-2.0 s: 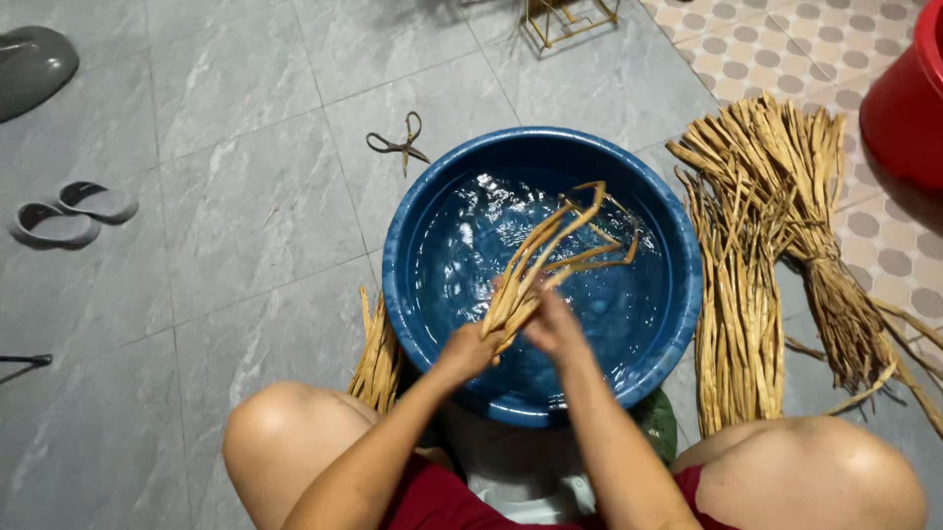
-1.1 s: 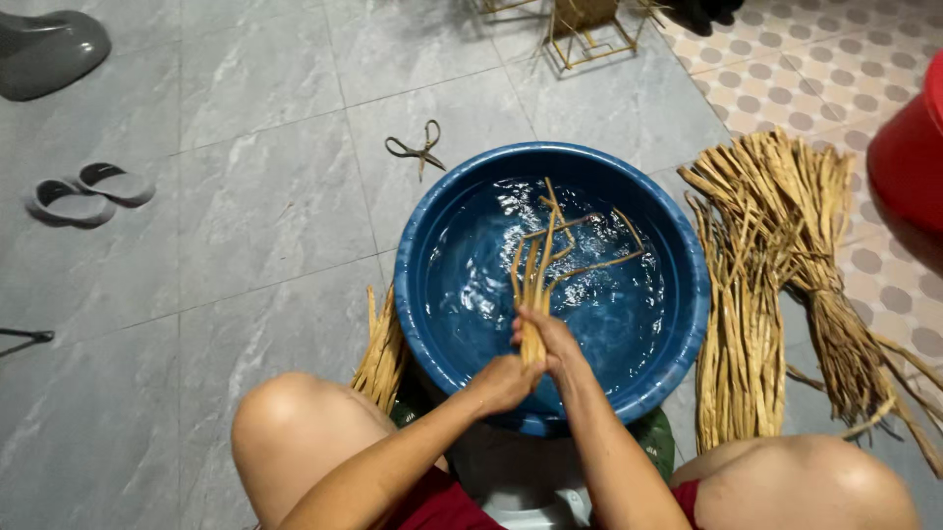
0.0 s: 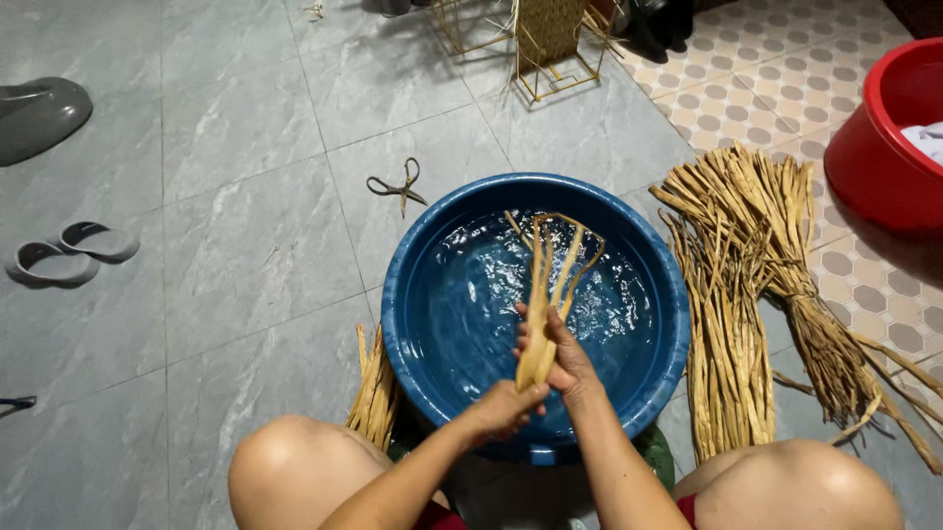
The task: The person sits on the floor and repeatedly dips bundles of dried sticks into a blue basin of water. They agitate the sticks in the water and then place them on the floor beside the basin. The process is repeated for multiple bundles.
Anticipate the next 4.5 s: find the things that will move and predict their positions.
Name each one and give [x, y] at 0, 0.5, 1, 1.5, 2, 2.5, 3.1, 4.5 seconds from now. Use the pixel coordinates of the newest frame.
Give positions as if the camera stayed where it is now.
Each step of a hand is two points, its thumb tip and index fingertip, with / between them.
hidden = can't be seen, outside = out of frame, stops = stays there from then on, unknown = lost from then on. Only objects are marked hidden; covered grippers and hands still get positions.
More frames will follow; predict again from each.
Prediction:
bundle of dried tan sticks: [541, 312] [547, 323] [555, 322] [524, 284] [524, 313] [530, 328] [560, 336] [556, 309]
left hand: [538, 380]/[533, 408] [538, 389]/[539, 393] [543, 381]/[539, 388] [513, 348]/[506, 335] [522, 377]/[527, 374] [555, 394]/[554, 404] [521, 395]/[523, 405] [571, 404]/[555, 386]
right hand: [546, 309]/[519, 312] [537, 312]/[530, 331] [555, 304]/[548, 331] [551, 302]/[541, 299] [504, 356]/[512, 350] [513, 354]/[515, 355] [579, 307]/[562, 309] [531, 349]/[522, 368]

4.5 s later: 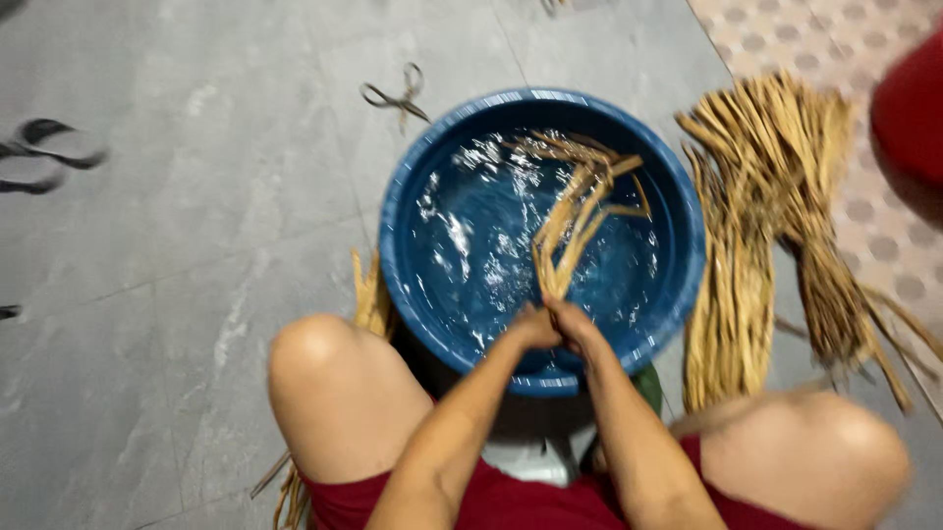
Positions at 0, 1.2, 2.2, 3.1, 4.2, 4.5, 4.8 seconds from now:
bundle of dried tan sticks: [563, 243] [604, 262] [745, 312] hidden hidden hidden hidden
bundle of dried tan sticks: hidden hidden hidden hidden [338, 339] [327, 330] [307, 322]
left hand: [569, 339]/[554, 320] [509, 210]/[515, 209] [515, 200]/[513, 181] [336, 338]/[322, 338] [346, 335]/[334, 326] [343, 327]/[333, 324] [322, 312]/[321, 312]
right hand: [535, 283]/[523, 302] [745, 329]/[738, 317] [720, 396]/[755, 394] [746, 239]/[738, 224] [702, 268]/[700, 253] [698, 271]/[697, 251] [698, 277]/[696, 256]

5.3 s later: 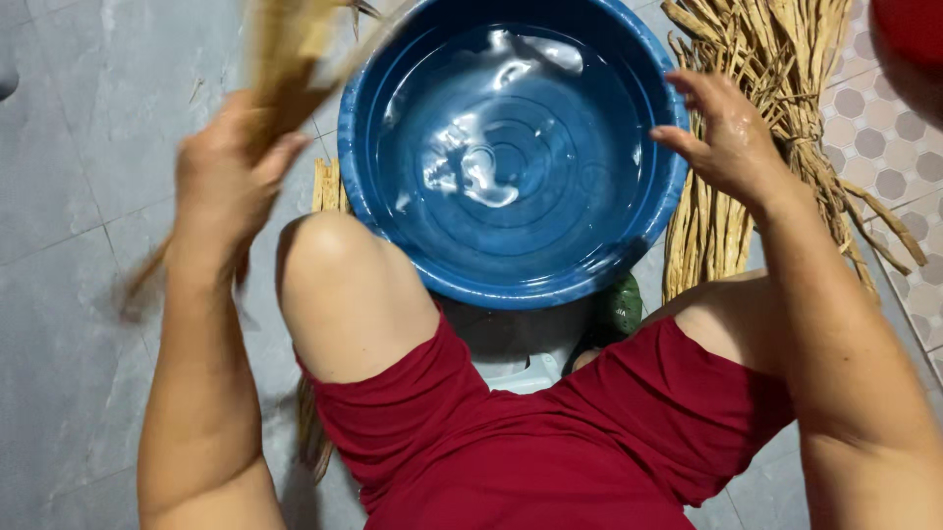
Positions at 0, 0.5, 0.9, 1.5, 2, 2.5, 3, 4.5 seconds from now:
bundle of dried tan sticks: [258, 125] [445, 127] [451, 148] [481, 128] [457, 131] [463, 147] [532, 153] [531, 174]
left hand: [299, 148]/[280, 120] [496, 150]/[499, 127] [513, 198]/[507, 202] [500, 167]/[514, 172] [475, 165]/[495, 173] [476, 168]/[492, 183] [528, 232]/[514, 213] [539, 202]/[530, 213]
right hand: [649, 144]/[665, 82] [529, 176]/[547, 145] [498, 190]/[501, 195] [487, 176]/[490, 174] [480, 184]/[476, 178] [478, 196]/[476, 186] [516, 173]/[517, 176] [526, 164]/[516, 179]

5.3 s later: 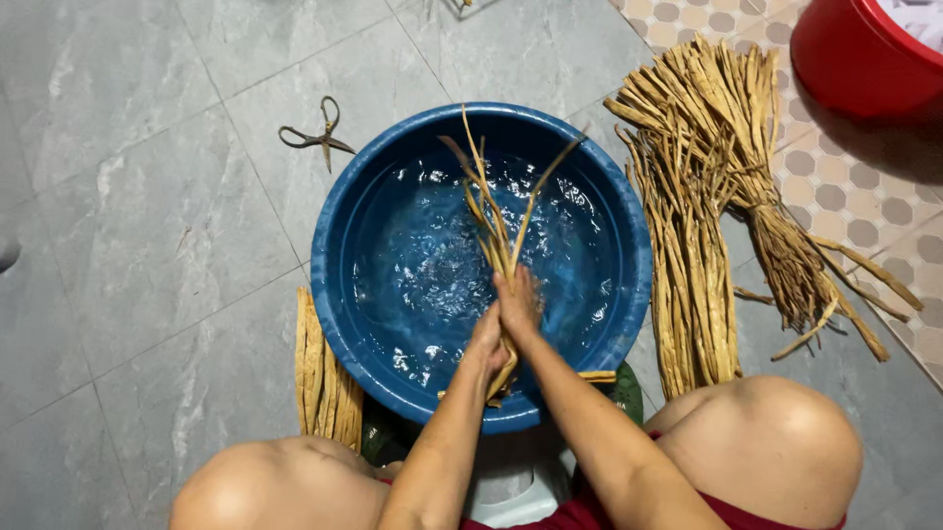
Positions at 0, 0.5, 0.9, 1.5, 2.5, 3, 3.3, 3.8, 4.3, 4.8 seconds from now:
bundle of dried tan sticks: [505, 272] [516, 296] [534, 337] [505, 347] [491, 360] [475, 352] [496, 371] [487, 354] [479, 267] [481, 273]
left hand: [501, 279]/[524, 278] [520, 289]/[532, 303] [526, 322]/[526, 332] [524, 293]/[534, 308] [552, 323]/[542, 340] [510, 294]/[512, 312] [565, 332]/[557, 350] [530, 308]/[528, 321] [483, 244]/[463, 240] [502, 299]/[502, 304]
right hand: [488, 267]/[503, 262] [503, 264]/[512, 266] [529, 272]/[523, 281] [505, 258]/[498, 262] [555, 243]/[544, 253] [499, 264]/[490, 263] [546, 254]/[532, 249] [490, 276]/[484, 276] [555, 248]/[515, 260] [495, 290]/[493, 300]

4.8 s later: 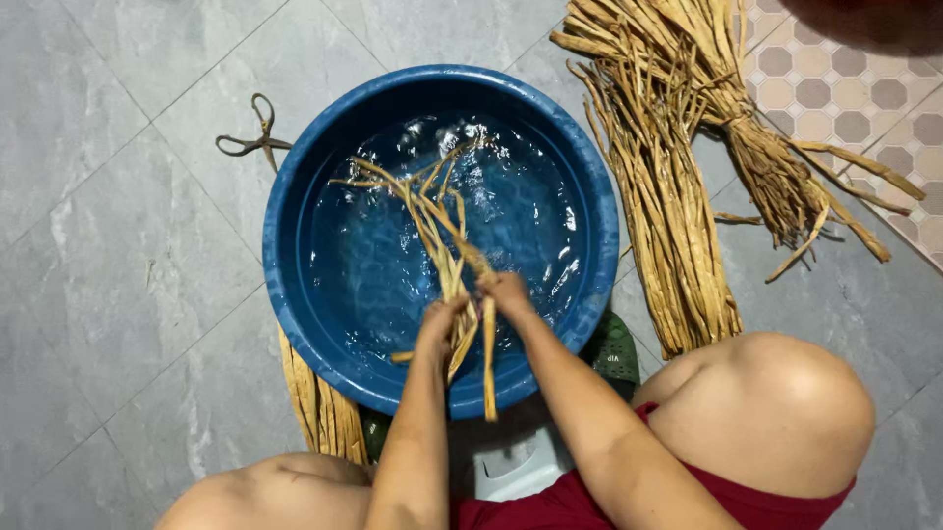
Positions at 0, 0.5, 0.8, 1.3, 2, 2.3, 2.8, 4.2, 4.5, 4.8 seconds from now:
bundle of dried tan sticks: [446, 253] [428, 261] [443, 252] [437, 260] [453, 261] [429, 261] [413, 262] [453, 254] [410, 260] [452, 237]
left hand: [471, 276]/[475, 279] [449, 266]/[471, 261] [447, 264]/[470, 261] [464, 269]/[464, 266] [497, 318]/[497, 311] [469, 305]/[467, 305] [428, 278]/[455, 265] [446, 282]/[475, 284] [409, 270]/[443, 258] [432, 257]/[468, 249]
right hand: [462, 268]/[464, 277] [440, 274]/[442, 261] [458, 255]/[458, 255] [503, 241]/[498, 247] [507, 243]/[507, 236] [496, 249]/[491, 247] [430, 285]/[442, 273] [477, 258]/[473, 261] [407, 293]/[420, 262] [455, 256]/[457, 251]

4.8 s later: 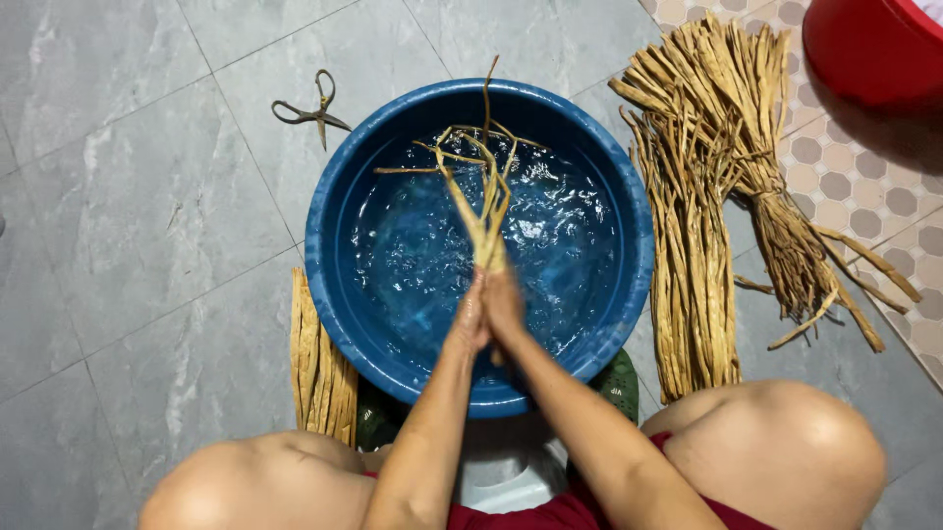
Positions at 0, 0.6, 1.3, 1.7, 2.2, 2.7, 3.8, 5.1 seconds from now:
bundle of dried tan sticks: [489, 243] [503, 252] [457, 246] [480, 255] [467, 258] [482, 261] [449, 224] [480, 237]
left hand: [470, 257]/[501, 257] [486, 284]/[495, 278] [461, 262]/[487, 262] [497, 288]/[498, 280] [487, 296]/[487, 302] [515, 318]/[515, 321] [434, 242]/[462, 254] [479, 297]/[488, 292]
right hand: [489, 262]/[489, 257] [519, 266]/[509, 273] [462, 283]/[461, 279] [511, 277]/[514, 281] [504, 275]/[508, 274] [465, 285]/[467, 275] [492, 255]/[459, 257] [479, 274]/[483, 263]

